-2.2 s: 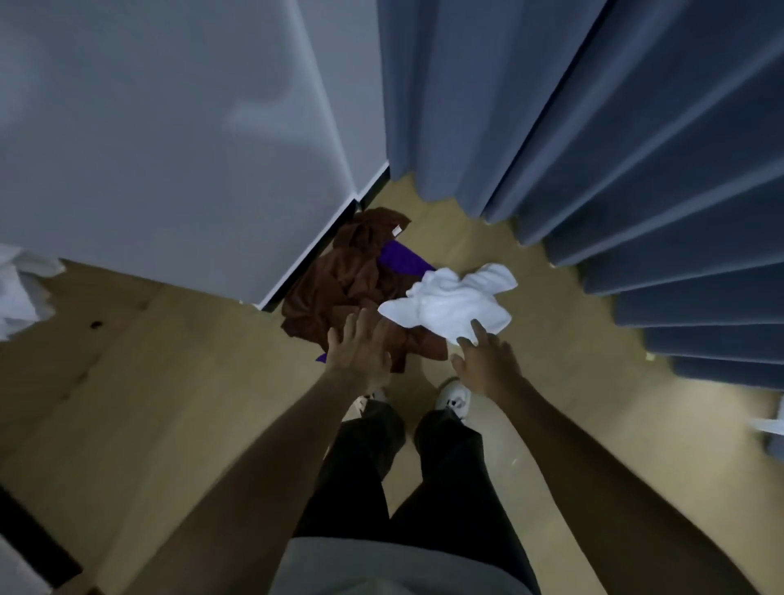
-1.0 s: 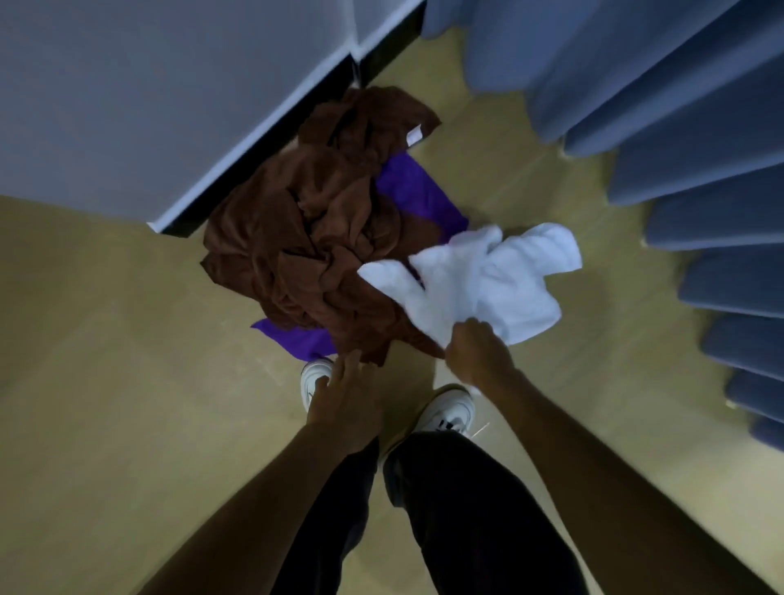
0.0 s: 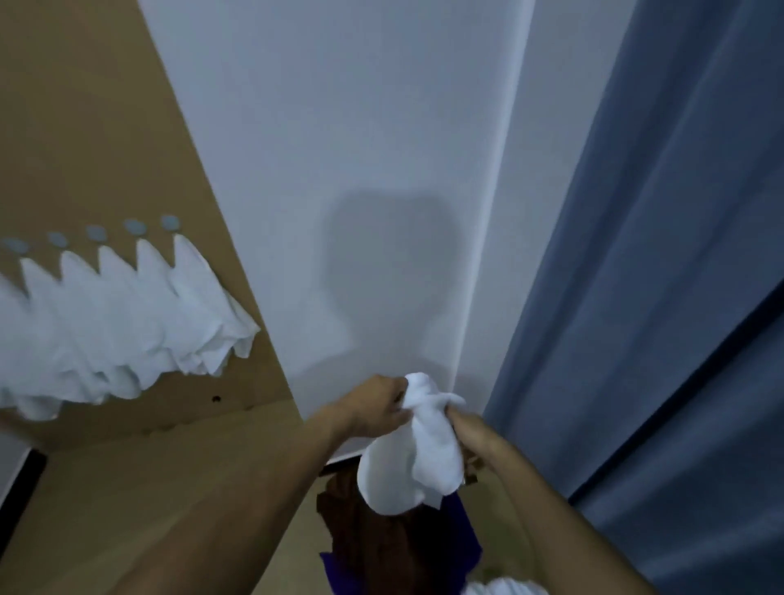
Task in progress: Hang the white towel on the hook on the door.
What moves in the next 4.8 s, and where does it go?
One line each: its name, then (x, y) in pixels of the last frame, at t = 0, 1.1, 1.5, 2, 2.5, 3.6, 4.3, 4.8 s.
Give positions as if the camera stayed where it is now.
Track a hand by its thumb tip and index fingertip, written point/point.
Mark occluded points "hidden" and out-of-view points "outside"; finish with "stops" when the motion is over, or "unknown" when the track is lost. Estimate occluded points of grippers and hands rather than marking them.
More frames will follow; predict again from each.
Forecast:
white towel: (414, 451) outside outside outside outside outside outside outside
left hand: (408, 409)/(394, 406) outside outside outside outside outside outside unknown
right hand: (445, 406)/(445, 427) outside outside outside outside outside outside unknown

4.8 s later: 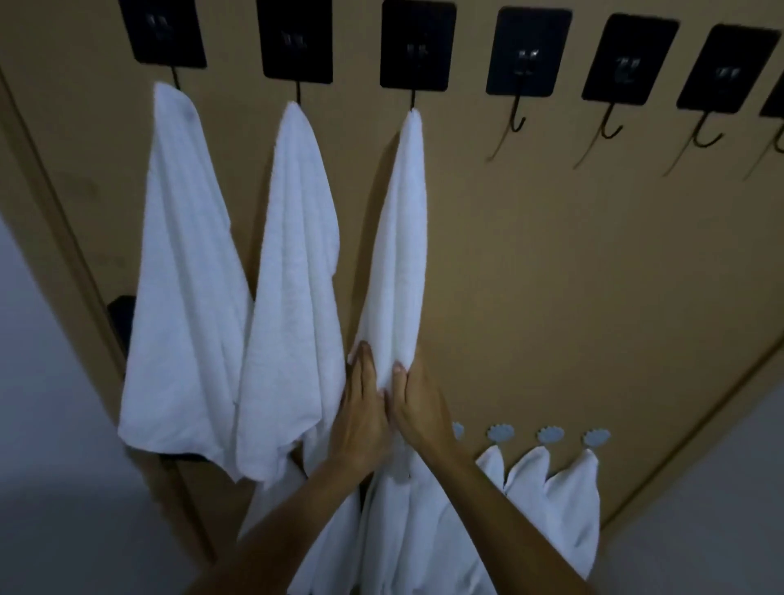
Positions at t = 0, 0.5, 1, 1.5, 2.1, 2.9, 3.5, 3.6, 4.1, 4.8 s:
white towel: (374, 342) (374, 326) stops

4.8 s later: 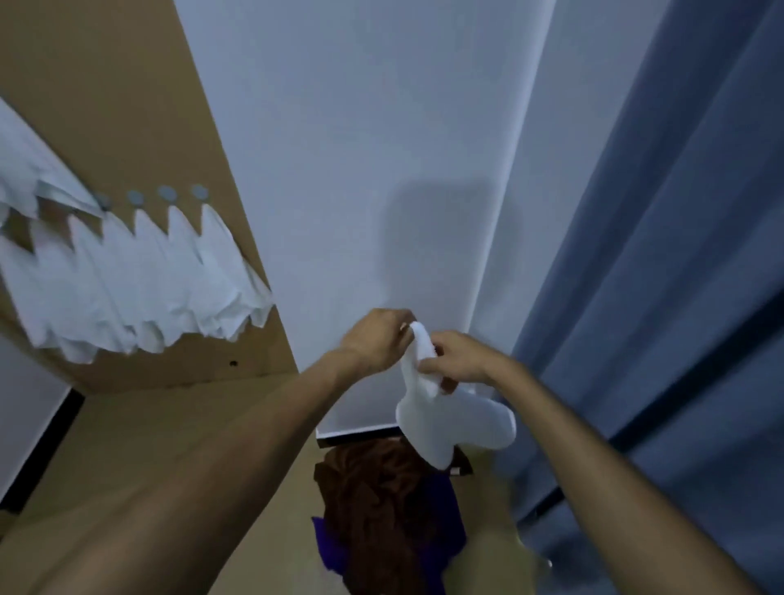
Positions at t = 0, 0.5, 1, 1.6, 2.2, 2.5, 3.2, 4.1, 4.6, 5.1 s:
white towel: (439, 411) (306, 447) (64, 424) outside outside outside outside outside outside outside
left hand: (409, 324)/(410, 319) (308, 319)/(312, 326) (70, 254)/(75, 268) outside outside outside outside outside outside (52, 189)/(44, 177)
right hand: (419, 365)/(419, 363) (335, 287)/(327, 315) (71, 277)/(41, 275) outside outside outside outside outside outside/(28, 108) (26, 156)/(70, 163)

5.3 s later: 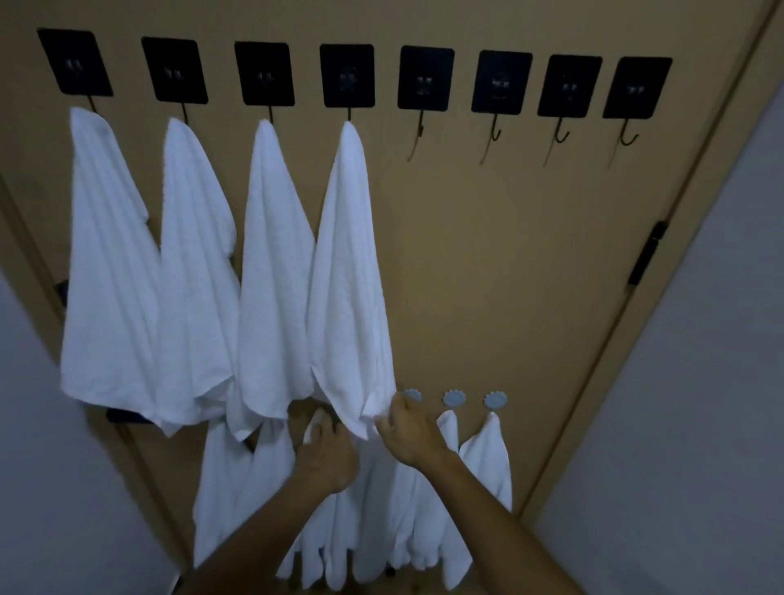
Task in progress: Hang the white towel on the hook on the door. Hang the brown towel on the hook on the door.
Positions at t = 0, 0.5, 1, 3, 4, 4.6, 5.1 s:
brown towel: hidden hidden outside outside outside outside (483, 565)
left hand: (351, 438)/(342, 420) (525, 556)/(504, 519) outside outside outside (489, 520)/(522, 561) (446, 382)/(455, 409)
right hand: (378, 414)/(394, 410) (532, 559)/(540, 531) outside outside outside (567, 558)/(573, 576) (480, 399)/(480, 409)

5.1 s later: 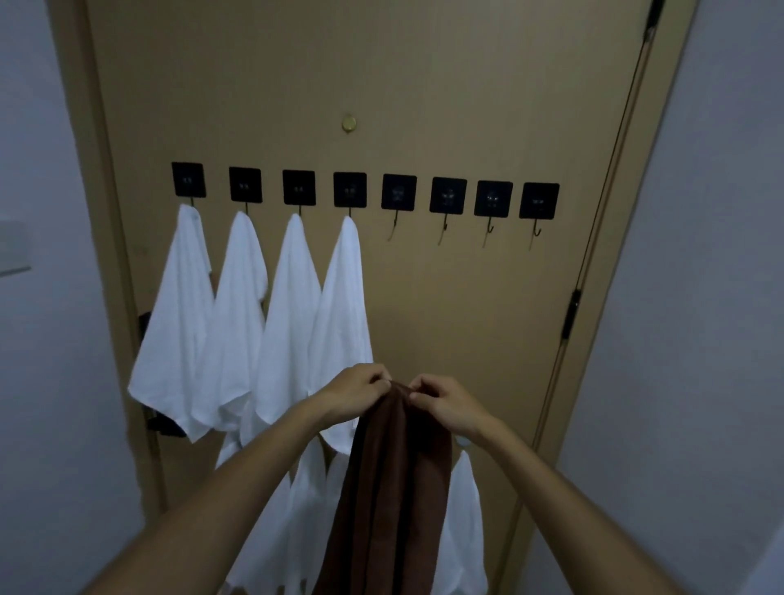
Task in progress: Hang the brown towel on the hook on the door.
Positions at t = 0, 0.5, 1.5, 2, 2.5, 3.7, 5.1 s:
brown towel: (392, 491) (413, 333) (382, 272) (379, 293) (378, 305) (453, 394) (453, 394)
left hand: (386, 378)/(388, 394) (395, 262)/(400, 266) (382, 235)/(383, 235) (389, 238)/(393, 244) (385, 262)/(388, 270) outside outside
right hand: (409, 394)/(407, 398) (422, 284)/(428, 279) (396, 233)/(397, 230) (394, 239)/(387, 243) (393, 272)/(388, 271) outside outside

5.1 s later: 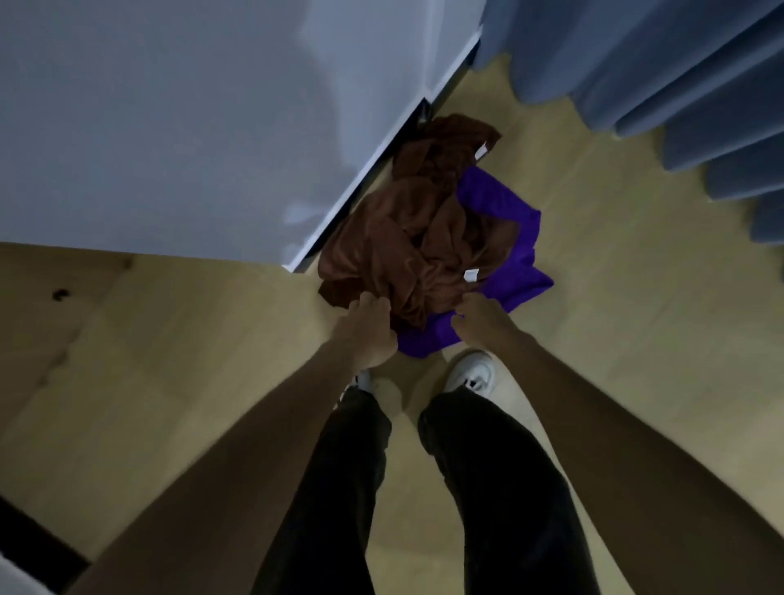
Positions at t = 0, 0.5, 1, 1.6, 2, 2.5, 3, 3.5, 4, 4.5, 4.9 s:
brown towel: (404, 264) (400, 264) (404, 288) (372, 166) hidden hidden hidden hidden hidden hidden hidden
left hand: (387, 327)/(385, 308) (390, 302)/(390, 287) (395, 286)/(401, 248) unknown
right hand: (451, 318)/(462, 320) (416, 280)/(422, 281) (420, 291)/(415, 274) unknown

